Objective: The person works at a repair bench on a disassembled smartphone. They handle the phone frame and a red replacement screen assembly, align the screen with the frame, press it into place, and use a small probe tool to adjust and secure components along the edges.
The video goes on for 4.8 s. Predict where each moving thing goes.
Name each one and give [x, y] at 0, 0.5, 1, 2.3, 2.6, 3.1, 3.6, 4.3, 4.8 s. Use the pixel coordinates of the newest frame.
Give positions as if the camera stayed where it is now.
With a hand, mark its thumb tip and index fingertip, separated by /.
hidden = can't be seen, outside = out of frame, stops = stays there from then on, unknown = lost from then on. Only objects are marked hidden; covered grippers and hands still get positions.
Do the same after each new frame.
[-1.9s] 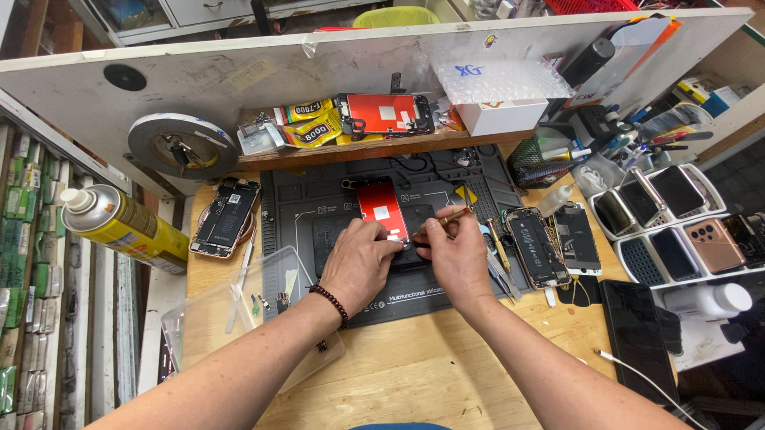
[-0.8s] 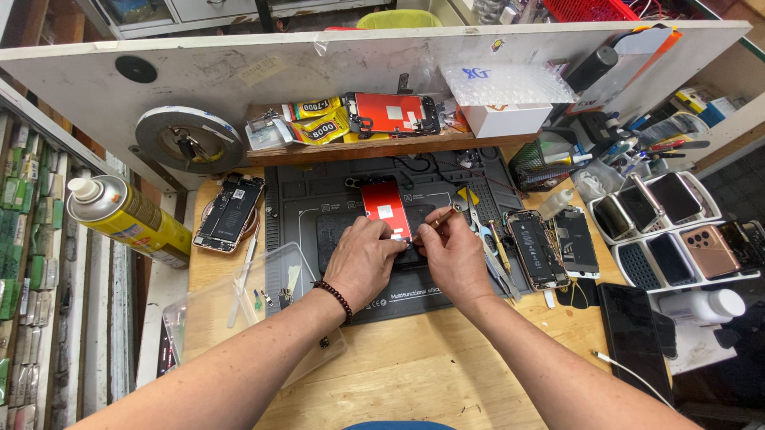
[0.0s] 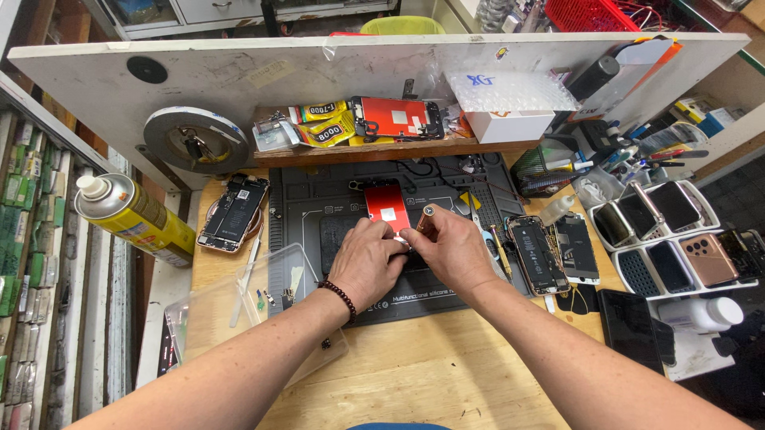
red phone screen assembly: [386, 213] [387, 212] [387, 212] [388, 215] [387, 214] [387, 215] [391, 220] [391, 228] [407, 230]
small gold screwdriver: [422, 222] [424, 228] [419, 228] hidden hidden [433, 223] [448, 212] [443, 233] [446, 203]
black rectangular support pad: [379, 240] [379, 240] [379, 240] [379, 240] [379, 240] [379, 240] [379, 240] [391, 239] [395, 240]
left hand: [401, 259]/[404, 253] [408, 246]/[409, 242] [410, 248]/[407, 232] [393, 247]/[370, 200] [393, 247]/[372, 201] [393, 246]/[371, 204] [377, 246]/[376, 218] [367, 251]/[372, 222] [369, 247]/[385, 216]
right hand: [404, 232]/[426, 234] [403, 237]/[427, 237] [415, 231]/[417, 206] [416, 228]/[415, 209] [418, 226]/[414, 204] [426, 225]/[424, 188] [445, 205]/[461, 190] [455, 229]/[449, 233] [461, 196]/[467, 194]

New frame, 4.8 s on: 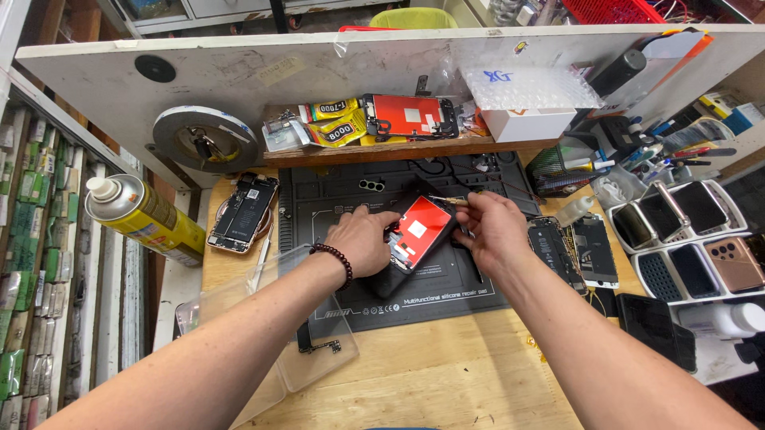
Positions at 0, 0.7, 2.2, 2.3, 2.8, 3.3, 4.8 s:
small gold screwdriver: [458, 202] [452, 193] [351, 202] [351, 203] [408, 202] [439, 211] [446, 218]
black rectangular support pad: [406, 241] [426, 244] stops
left hand: [379, 247]/[395, 215] [410, 231]/[384, 212] [302, 228]/[305, 222] [304, 229]/[306, 223] [369, 230]/[361, 220] [394, 230]/[389, 228] [398, 239]/[393, 239]
right hand: [473, 195]/[479, 193] [459, 184]/[473, 180] [356, 199]/[355, 190] [359, 197]/[358, 189] [422, 189]/[422, 184] [450, 199]/[449, 190] [453, 207]/[452, 194]

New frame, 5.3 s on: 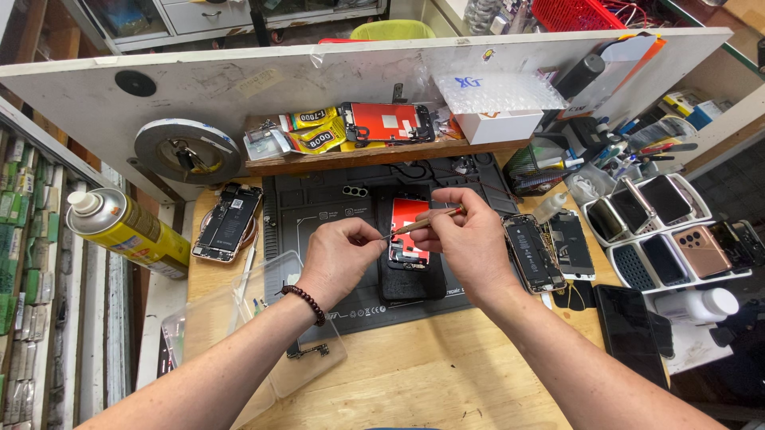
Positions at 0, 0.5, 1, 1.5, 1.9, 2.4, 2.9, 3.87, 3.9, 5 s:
small gold screwdriver: [427, 221] [428, 224] [430, 226] [436, 246] [435, 248] [434, 248] [434, 248] [420, 245] [420, 245] [427, 206]
left hand: [383, 244]/[380, 243] [382, 245]/[379, 243] [384, 252]/[377, 242] [405, 260]/[387, 256] [403, 262]/[389, 257] [402, 262]/[390, 257] [403, 262]/[390, 256] [407, 261]/[389, 257] [407, 261]/[390, 256] [381, 245]/[373, 250]

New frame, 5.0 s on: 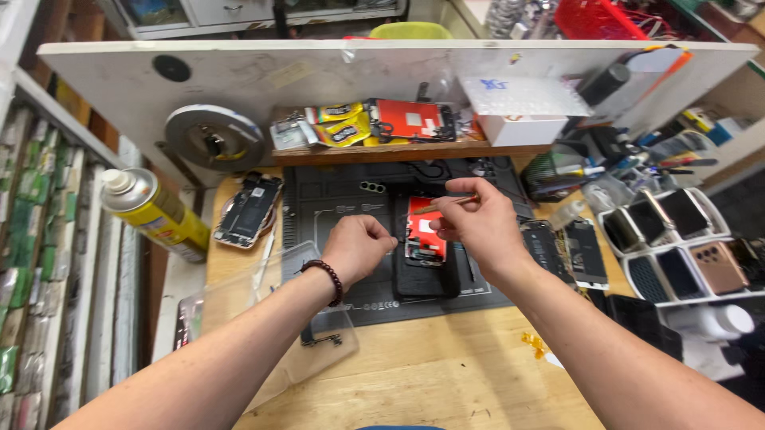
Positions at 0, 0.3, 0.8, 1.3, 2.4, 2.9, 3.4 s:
small gold screwdriver: [442, 205] [383, 200] [351, 200] [395, 204] [444, 214] stops
left hand: [394, 242]/[385, 246] [329, 227]/[326, 234] [312, 225]/[311, 232] [356, 229]/[346, 221] [400, 231]/[391, 231] stops
right hand: [441, 204]/[446, 189] [388, 194]/[389, 187] [359, 195]/[362, 186] [408, 193]/[410, 181] [453, 203]/[454, 192] stops

